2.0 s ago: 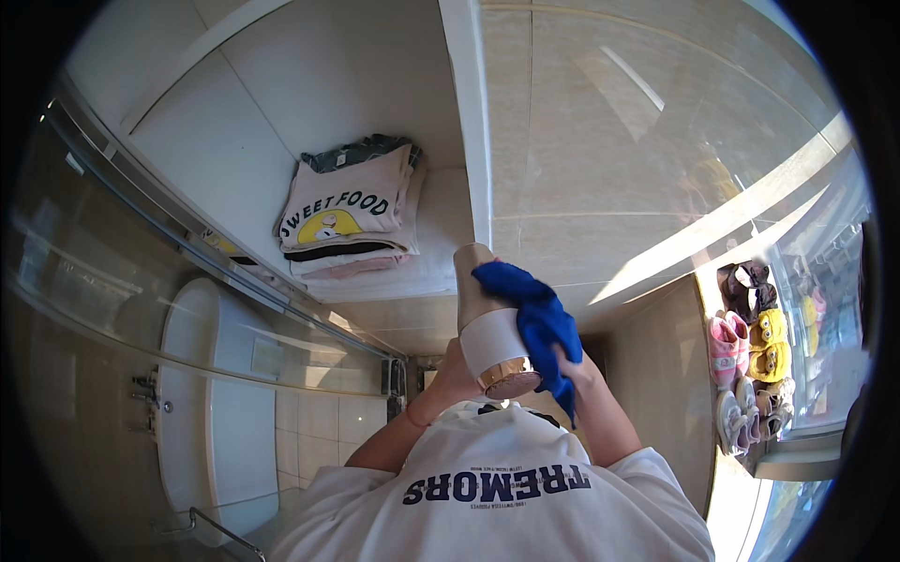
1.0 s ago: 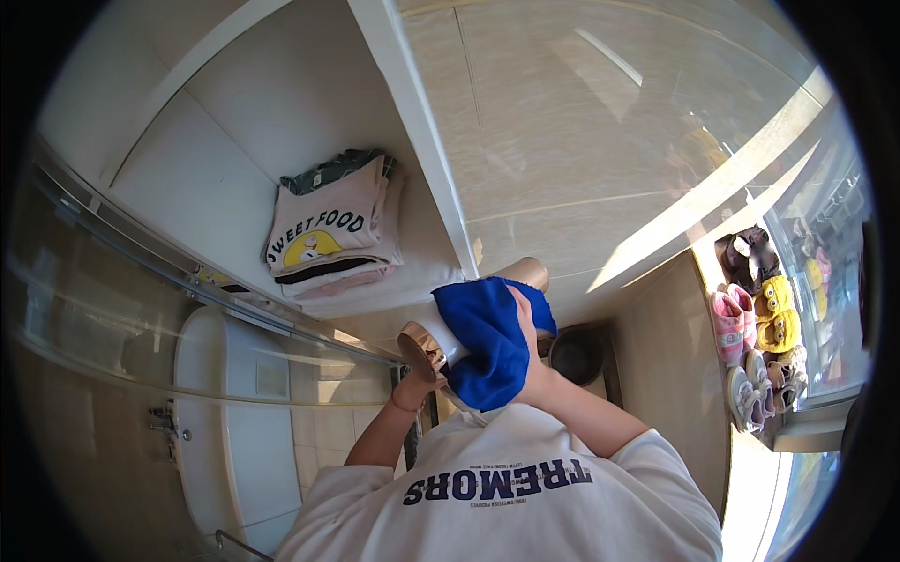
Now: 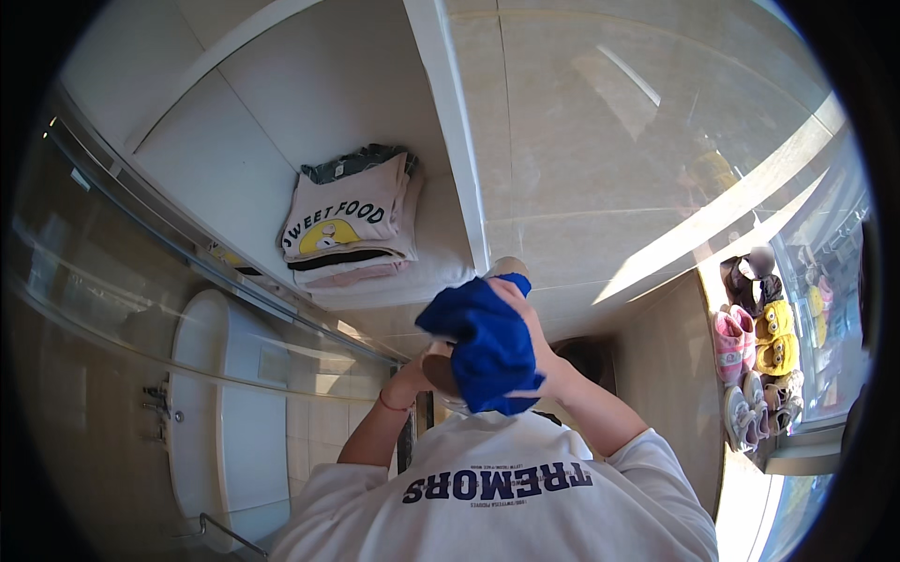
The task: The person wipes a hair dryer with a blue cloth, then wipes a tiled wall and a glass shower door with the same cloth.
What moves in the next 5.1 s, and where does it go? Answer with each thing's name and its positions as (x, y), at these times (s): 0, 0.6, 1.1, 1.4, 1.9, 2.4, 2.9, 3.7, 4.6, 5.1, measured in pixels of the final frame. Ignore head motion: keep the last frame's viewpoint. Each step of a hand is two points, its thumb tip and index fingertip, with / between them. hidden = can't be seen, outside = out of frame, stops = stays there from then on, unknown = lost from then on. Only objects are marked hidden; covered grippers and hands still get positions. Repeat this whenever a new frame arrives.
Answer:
gold and white hair dryer: (447, 362) (441, 309) (386, 290) (372, 290) (407, 292) (385, 324) (395, 321) (335, 318) (352, 318) (345, 316)
blue cloth: (485, 341) (502, 300) (511, 316) (565, 290) (514, 333) (509, 316) (494, 338) (510, 331) (510, 353) (538, 316)
left hand: (482, 372)/(488, 353) (454, 362)/(459, 339) (436, 323)/(442, 304) (422, 314)/(429, 305) (458, 335)/(463, 285) (457, 316)/(449, 284) (460, 329)/(462, 285) (396, 299)/(394, 285) (394, 297)/(401, 292) (399, 304)/(406, 292)
right hand: (467, 357)/(459, 313) (473, 318)/(481, 267) (490, 328)/(486, 285) (551, 314)/(554, 258) (485, 349)/(489, 296) (496, 326)/(501, 306) (478, 356)/(473, 332) (509, 320)/(507, 310) (501, 354)/(504, 339) (523, 316)/(516, 307)

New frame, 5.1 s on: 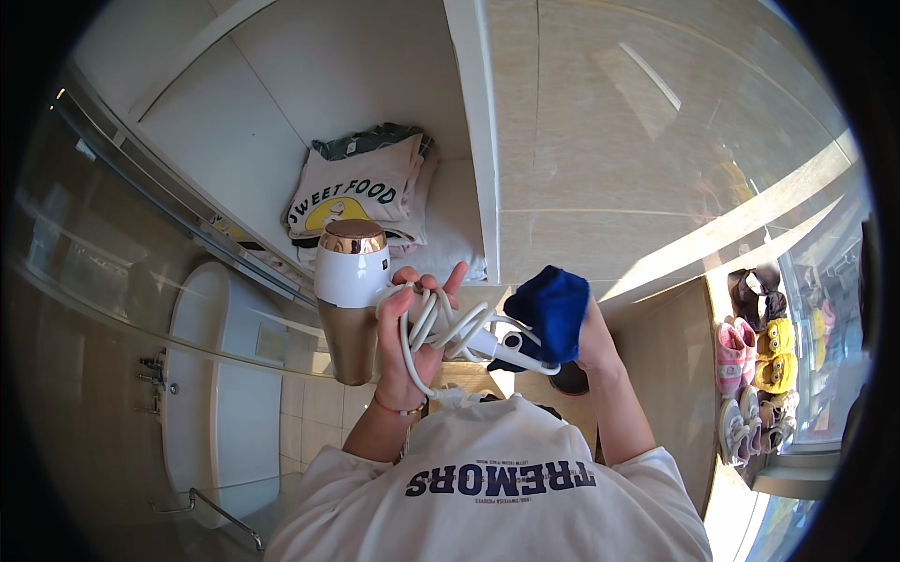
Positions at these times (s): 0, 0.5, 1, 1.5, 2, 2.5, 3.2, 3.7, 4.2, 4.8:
gold and white hair dryer: (350, 298) (372, 293) (369, 290) (363, 298) (368, 300) (369, 304) (379, 300) (394, 305) (438, 355) (441, 326)
blue cloth: (548, 312) (519, 332) (519, 354) (511, 342) (519, 350) (514, 347) (517, 344) (526, 329) (484, 311) (484, 333)
left hand: (407, 288)/(415, 277) (425, 287)/(437, 280) (417, 281)/(433, 280) (418, 285)/(429, 290) (420, 289)/(430, 294) (420, 293)/(435, 296) (431, 292)/(446, 298) (462, 308)/(467, 301) (522, 359)/(521, 340) (506, 365)/(502, 332)
right hand: (534, 310)/(527, 300) (500, 352)/(506, 339) (506, 349)/(496, 335) (501, 350)/(494, 342) (510, 356)/(501, 349) (501, 357)/(500, 348) (507, 356)/(505, 349) (514, 322)/(509, 319) (490, 315)/(483, 295) (456, 379)/(467, 347)

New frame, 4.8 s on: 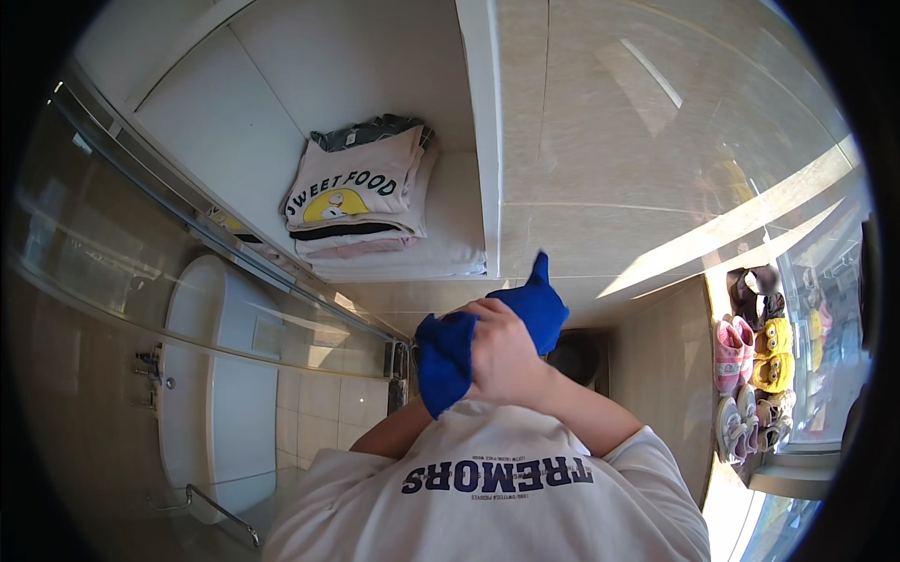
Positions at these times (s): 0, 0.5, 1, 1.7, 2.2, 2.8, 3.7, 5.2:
gold and white hair dryer: (440, 321) (443, 293) (476, 322) (386, 286) (451, 243) (447, 252) (453, 254) (466, 308)
blue cloth: (485, 327) (522, 323) (519, 279) (474, 324) (515, 324) (503, 320) (538, 336) (522, 283)
left hand: (506, 360)/(501, 326) (497, 338)/(495, 319) (517, 386)/(525, 363) (448, 279)/(455, 270) (444, 307)/(462, 273) (463, 293)/(469, 276) (458, 299)/(479, 280) (471, 351)/(474, 327)
right hand: (456, 375)/(468, 342) (494, 316)/(499, 282) (528, 283)/(501, 278) (459, 342)/(461, 294) (501, 307)/(484, 295) (493, 326)/(488, 299) (532, 324)/(530, 308) (519, 279)/(520, 262)

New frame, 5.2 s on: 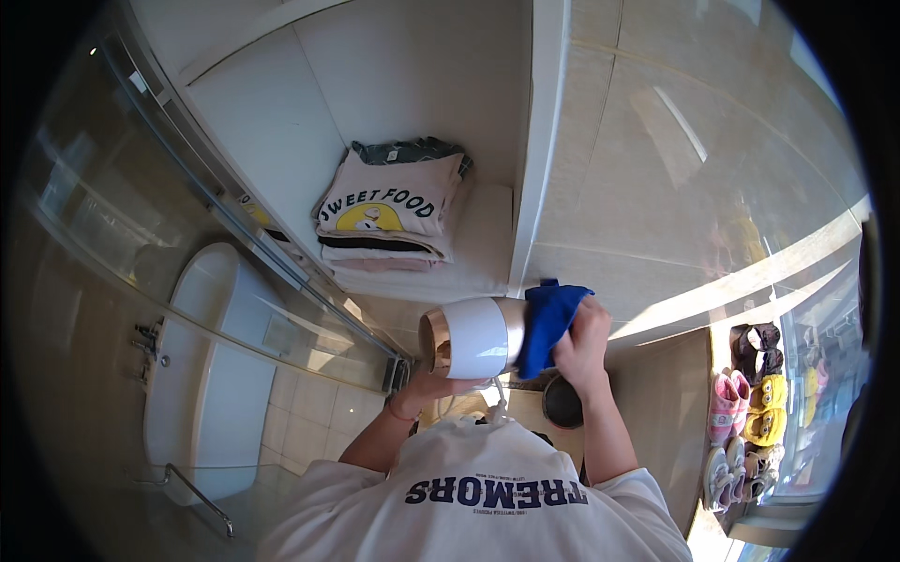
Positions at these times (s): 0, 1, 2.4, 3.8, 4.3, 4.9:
gold and white hair dryer: (485, 337) (434, 141) outside outside stops
blue cloth: (546, 320) (560, 366) (573, 368) (533, 383) (530, 359) (602, 265)
left hand: (484, 379)/(489, 356) (402, 176)/(391, 153) outside (499, 338)/(533, 347) (538, 302)/(541, 302) (507, 215)/(537, 209)
right hand: (544, 316)/(546, 301) (580, 317)/(558, 338) (592, 324)/(578, 345) (537, 374)/(502, 360) (541, 392)/(523, 371) (687, 290)/(683, 287)

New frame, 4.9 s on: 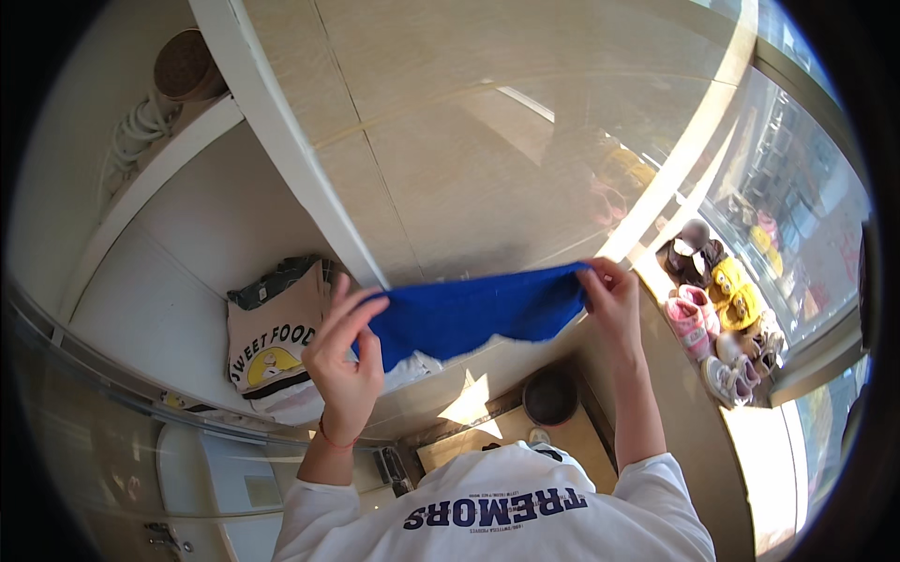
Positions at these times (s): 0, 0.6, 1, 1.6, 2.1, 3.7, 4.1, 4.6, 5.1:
blue cloth: (475, 312) (475, 281) (432, 66) (432, 8) (510, 189) (595, 238) (547, 297) (489, 271) (488, 327)
left hand: (359, 327)/(382, 307) (465, 288)/(442, 264) (411, 177)/(444, 155) (439, 34)/outside (507, 204)/(495, 168) (584, 265)/(588, 242) (526, 310)/(535, 294) (473, 298)/(457, 273) (471, 358)/(467, 350)
right hand: (578, 272)/(574, 270) (485, 288)/(469, 272) (414, 72)/outside outside (528, 202)/(532, 161) (607, 230)/(627, 208) (561, 293)/(558, 270) (509, 270)/(508, 245) (517, 323)/(499, 308)

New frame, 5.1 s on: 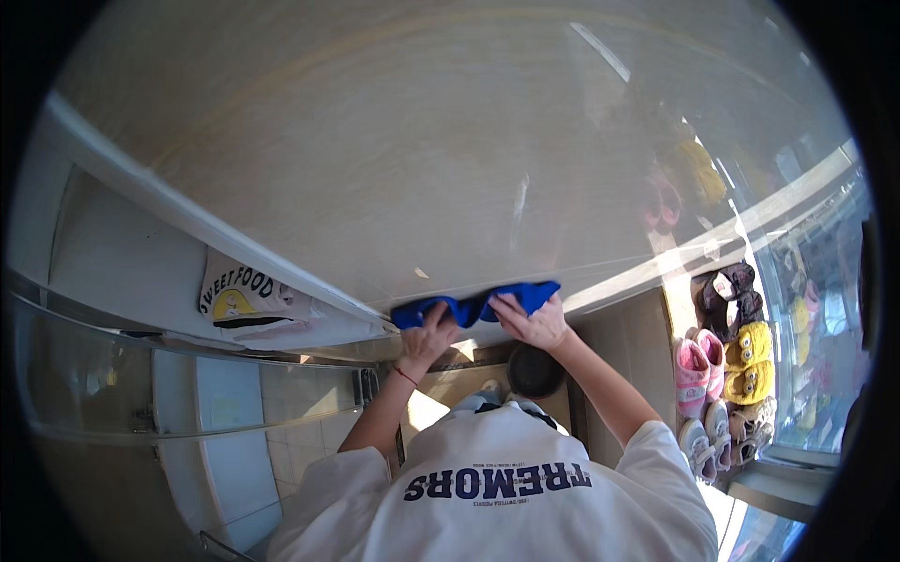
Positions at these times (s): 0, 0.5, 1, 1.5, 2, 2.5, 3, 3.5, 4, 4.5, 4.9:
blue cloth: (475, 305) (506, 270) (506, 268) (535, 258) (773, 144) (754, 230) (785, 191) (658, 269) (675, 248) (620, 267) (567, 296)
left hand: (451, 328)/(450, 318) (452, 288)/(446, 268) (452, 285)/(450, 269) (479, 278)/(475, 257) (753, 170)/(770, 135) (748, 237)/(768, 226) (775, 206)/(798, 195) (652, 289)/(672, 275) (628, 264)/(649, 249) (574, 284)/(592, 269) (541, 311)/(544, 301)
right hand: (506, 315)/(488, 296) (533, 263)/(536, 238) (540, 261)/(542, 237) (559, 263)/(573, 227) (798, 149)/(819, 123) (773, 225)/(791, 221) (803, 199)/(817, 191) (688, 267)/(704, 265) (699, 240)/(728, 224) (637, 263)/(677, 244) (580, 306)/(573, 288)

